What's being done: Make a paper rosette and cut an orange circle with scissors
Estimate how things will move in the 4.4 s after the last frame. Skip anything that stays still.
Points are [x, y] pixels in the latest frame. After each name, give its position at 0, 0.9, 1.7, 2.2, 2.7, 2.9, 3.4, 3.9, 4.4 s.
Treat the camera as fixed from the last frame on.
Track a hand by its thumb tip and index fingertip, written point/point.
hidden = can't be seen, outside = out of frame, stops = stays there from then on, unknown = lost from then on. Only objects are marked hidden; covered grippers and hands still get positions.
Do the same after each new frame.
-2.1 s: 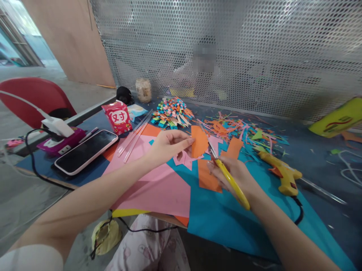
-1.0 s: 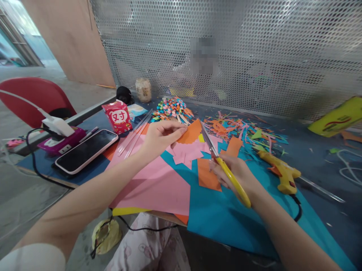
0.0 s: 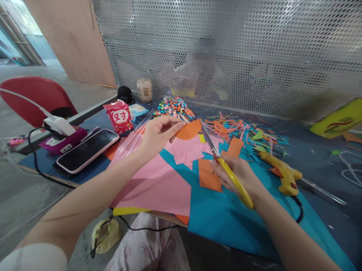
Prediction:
orange paper circle: [189, 130] [186, 132] [189, 134] [185, 133] [193, 138] [199, 141] [196, 137] [192, 136] [188, 132]
left hand: [185, 123]/[185, 126] [183, 125]/[185, 126] [187, 129]/[187, 131] [182, 126]/[185, 127] [194, 136]/[188, 137] [201, 142]/[191, 141] [194, 138]/[189, 137] [189, 131]/[186, 132] [184, 124]/[182, 124]

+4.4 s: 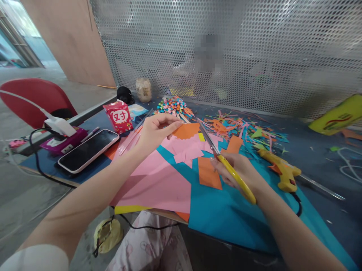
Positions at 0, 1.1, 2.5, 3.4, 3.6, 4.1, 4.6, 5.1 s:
orange paper circle: [187, 131] [180, 132] [196, 149] [197, 149] [196, 146] [198, 145] [198, 144] [181, 126]
yellow and red handled scissors: [222, 160] [228, 159] [212, 163] stops
left hand: [183, 123]/[181, 123] [179, 127]/[178, 129] [194, 147]/[194, 149] [198, 148]/[192, 141] [196, 142]/[188, 139] [196, 144]/[186, 139] [196, 143]/[186, 138] [176, 126]/[172, 125]
right hand: [205, 159]/[222, 170] [215, 154]/[227, 163] [199, 151]/[209, 155] unknown

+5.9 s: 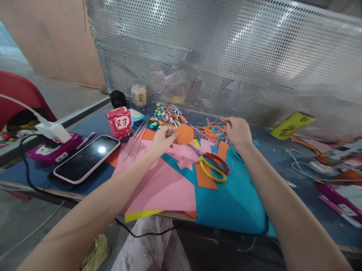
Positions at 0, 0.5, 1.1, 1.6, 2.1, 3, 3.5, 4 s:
orange paper circle: [184, 134] [189, 142] [191, 147] [191, 148] [182, 137] [189, 135] stops
yellow and red handled scissors: [208, 160] [208, 160] [208, 160] [208, 160] [206, 162] [223, 150] hidden hidden
left hand: [177, 134]/[175, 132] [186, 144]/[183, 137] [192, 157]/[191, 146] [192, 156]/[191, 148] [187, 140]/[182, 134] [194, 134]/[188, 133] [190, 134]/[185, 132] [189, 133]/[185, 130]

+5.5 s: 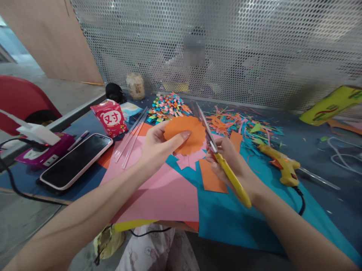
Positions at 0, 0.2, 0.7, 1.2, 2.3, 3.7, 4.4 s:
orange paper circle: [185, 135] [185, 135] [182, 132] [174, 121] [164, 148] [172, 151] [172, 151]
yellow and red handled scissors: [219, 157] [219, 157] [221, 156] [218, 149] [225, 148] [252, 135] [233, 145]
small pink paper piece: [212, 139] [212, 139] [212, 139] [212, 139] [212, 139] [177, 110] [186, 114]
left hand: [189, 132]/[185, 128] [189, 132]/[184, 128] [188, 129]/[182, 128] [178, 118]/[174, 123] [168, 145]/[165, 133] [182, 115]/[172, 117] [196, 131]/[192, 135]
right hand: [202, 161]/[211, 154] [203, 160]/[210, 153] [204, 161]/[212, 153] [207, 145]/[223, 145] [219, 140]/[232, 130] [232, 131]/[238, 126] [211, 146]/[219, 135]

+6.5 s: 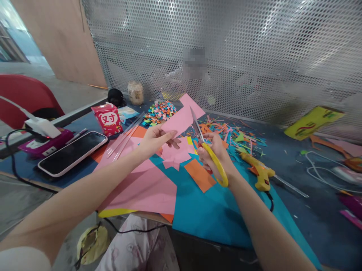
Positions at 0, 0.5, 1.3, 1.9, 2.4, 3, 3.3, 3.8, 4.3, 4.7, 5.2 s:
small pink paper piece: [181, 120] [178, 121] [176, 119] [178, 121] [180, 124] [179, 122] [177, 120] [178, 121] [170, 117] [170, 121] [174, 124]
left hand: [180, 131]/[175, 135] [178, 130]/[167, 135] [174, 123]/[166, 129] [177, 127]/[167, 131] [179, 130]/[169, 134] [175, 126]/[167, 130] [169, 121]/[164, 124] [171, 124]/[166, 125] [161, 114]/[158, 118] [171, 125]/[164, 120] [174, 129]/[169, 124]
right hand: [192, 150]/[201, 139] [193, 147]/[202, 139] [194, 147]/[201, 139] [193, 147]/[202, 138] [199, 143]/[200, 139] [196, 147]/[202, 138] [196, 148]/[201, 139] [198, 144]/[201, 138] [193, 152]/[196, 140] [191, 152]/[194, 141] [192, 150]/[196, 142]

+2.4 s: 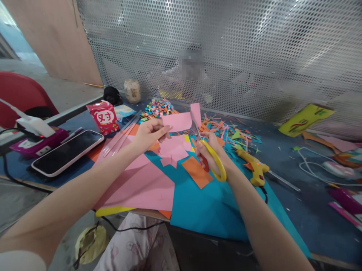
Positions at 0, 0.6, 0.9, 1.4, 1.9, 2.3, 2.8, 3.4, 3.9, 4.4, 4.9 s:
yellow and red handled scissors: [204, 143] [205, 142] [204, 143] [204, 142] [202, 145] [200, 146] [201, 147] [199, 147] [200, 147] [197, 149] [197, 151]
small pink paper piece: [177, 122] [176, 120] [174, 118] [175, 119] [167, 115] [168, 119] [171, 122] [170, 122] [167, 119] [170, 125] [172, 129]
left hand: [176, 128]/[166, 131] [172, 123]/[165, 128] [166, 119]/[162, 122] [168, 122]/[163, 123] [158, 112]/[155, 116] [168, 123]/[161, 118] [171, 126]/[166, 122] [170, 124]/[165, 123] [166, 121]/[162, 120] [167, 123]/[165, 120] [170, 127]/[165, 123]
right hand: [196, 141]/[197, 137] [193, 144]/[199, 136] [193, 145]/[198, 136] [195, 141]/[199, 136] [190, 149]/[193, 138] [188, 150]/[191, 138] [190, 147]/[194, 139] [190, 148]/[193, 139] [190, 147]/[193, 139] [186, 152]/[192, 141] [183, 155]/[189, 142]

